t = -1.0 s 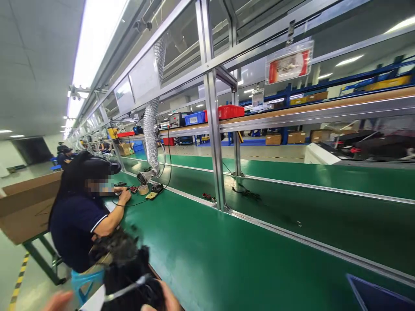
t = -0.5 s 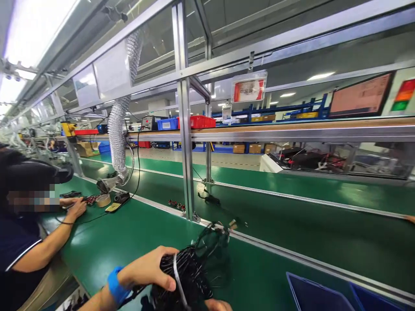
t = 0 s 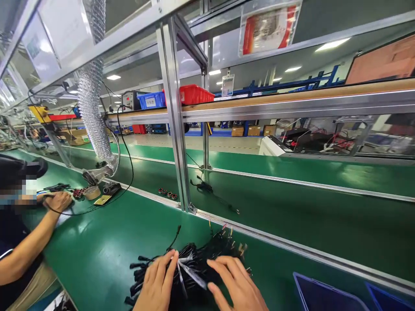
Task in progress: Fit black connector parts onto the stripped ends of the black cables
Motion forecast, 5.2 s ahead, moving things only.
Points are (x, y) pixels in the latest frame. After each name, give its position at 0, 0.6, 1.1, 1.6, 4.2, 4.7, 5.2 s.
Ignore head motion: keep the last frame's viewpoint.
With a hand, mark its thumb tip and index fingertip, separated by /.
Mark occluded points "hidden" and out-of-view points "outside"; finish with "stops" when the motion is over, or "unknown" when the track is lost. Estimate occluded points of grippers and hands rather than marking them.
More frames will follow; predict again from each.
large bundle of black cables: (187, 276) (187, 275) (200, 274) (205, 265) (185, 240) stops
white tie strip: (185, 266) (180, 258) hidden hidden (283, 175) stops
small bunch of black cables: hidden hidden hidden hidden hidden outside (300, 297)
left hand: (178, 293)/(179, 252) (175, 282)/(170, 249) (184, 288)/(179, 251) (193, 242)/(192, 242) (168, 224)/(169, 227) outside (318, 295)/(298, 296)
right hand: (208, 277)/(200, 261) (213, 238)/(211, 250) unknown

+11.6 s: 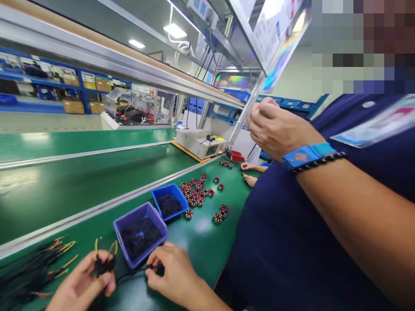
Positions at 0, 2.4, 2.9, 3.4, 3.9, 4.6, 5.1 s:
small bunch of black cables: (105, 266) (110, 246) (110, 248) (107, 247) stops
left hand: (114, 263)/(110, 254) (121, 242)/(124, 242) (119, 245)/(124, 244) (124, 234)/(124, 244) (124, 232)/(121, 245) (125, 230)/(122, 244) (126, 229)/(125, 242)
right hand: (149, 270)/(146, 266) (134, 225)/(125, 226) (137, 222)/(130, 226) (133, 227)/(125, 231) (135, 218)/(134, 224) (131, 224)/(129, 229) (129, 227)/(126, 233)

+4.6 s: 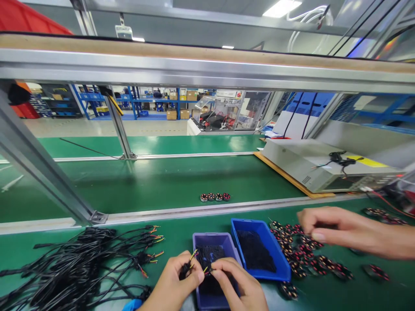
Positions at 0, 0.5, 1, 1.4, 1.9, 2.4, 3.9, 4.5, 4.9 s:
right hand: (213, 267)/(209, 270) (211, 270)/(206, 274) (218, 261)/(212, 260) (212, 264)/(207, 262) (214, 263)/(200, 264) (216, 275)/(204, 268) (215, 260)/(208, 259) (216, 265)/(210, 273) (213, 266)/(207, 275)

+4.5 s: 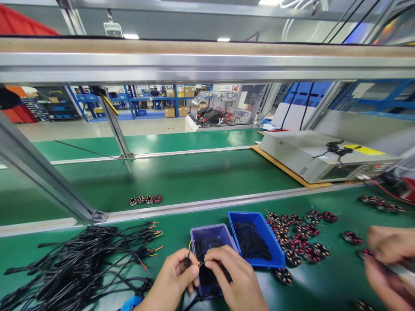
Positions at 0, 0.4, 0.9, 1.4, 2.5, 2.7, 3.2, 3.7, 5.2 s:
small bunch of black cables: (189, 266) (189, 265) (189, 265) (190, 266) (192, 270) (192, 270) (189, 267) (186, 266) outside
left hand: (203, 260)/(198, 267) (204, 261)/(198, 267) (202, 264)/(198, 269) (205, 265)/(199, 268) (209, 271)/(200, 274) (209, 272)/(201, 275) (208, 271)/(198, 272) (207, 286)/(195, 274) (170, 263)/(170, 268)
right hand: (211, 255)/(205, 263) (209, 257)/(203, 265) (211, 254)/(208, 246) (207, 259)/(200, 252) (212, 256)/(203, 260) (212, 257)/(203, 261) (209, 267)/(196, 267) (204, 271)/(198, 279) unknown

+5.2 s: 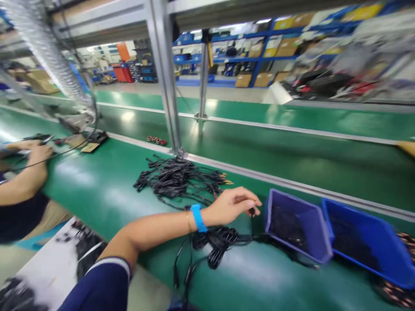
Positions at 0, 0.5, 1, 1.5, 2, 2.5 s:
small bunch of black cables: (224, 237) (250, 204) (232, 235) (276, 223) (256, 204) (270, 205)
purple parts bin: (296, 225) (296, 225) (296, 225) (296, 225) (269, 201) (280, 200)
left hand: (265, 202)/(262, 206) (249, 191)/(251, 201) (256, 197)/(256, 199) (289, 206)/(278, 212) (263, 193)/(254, 201) (284, 204)/(273, 209)

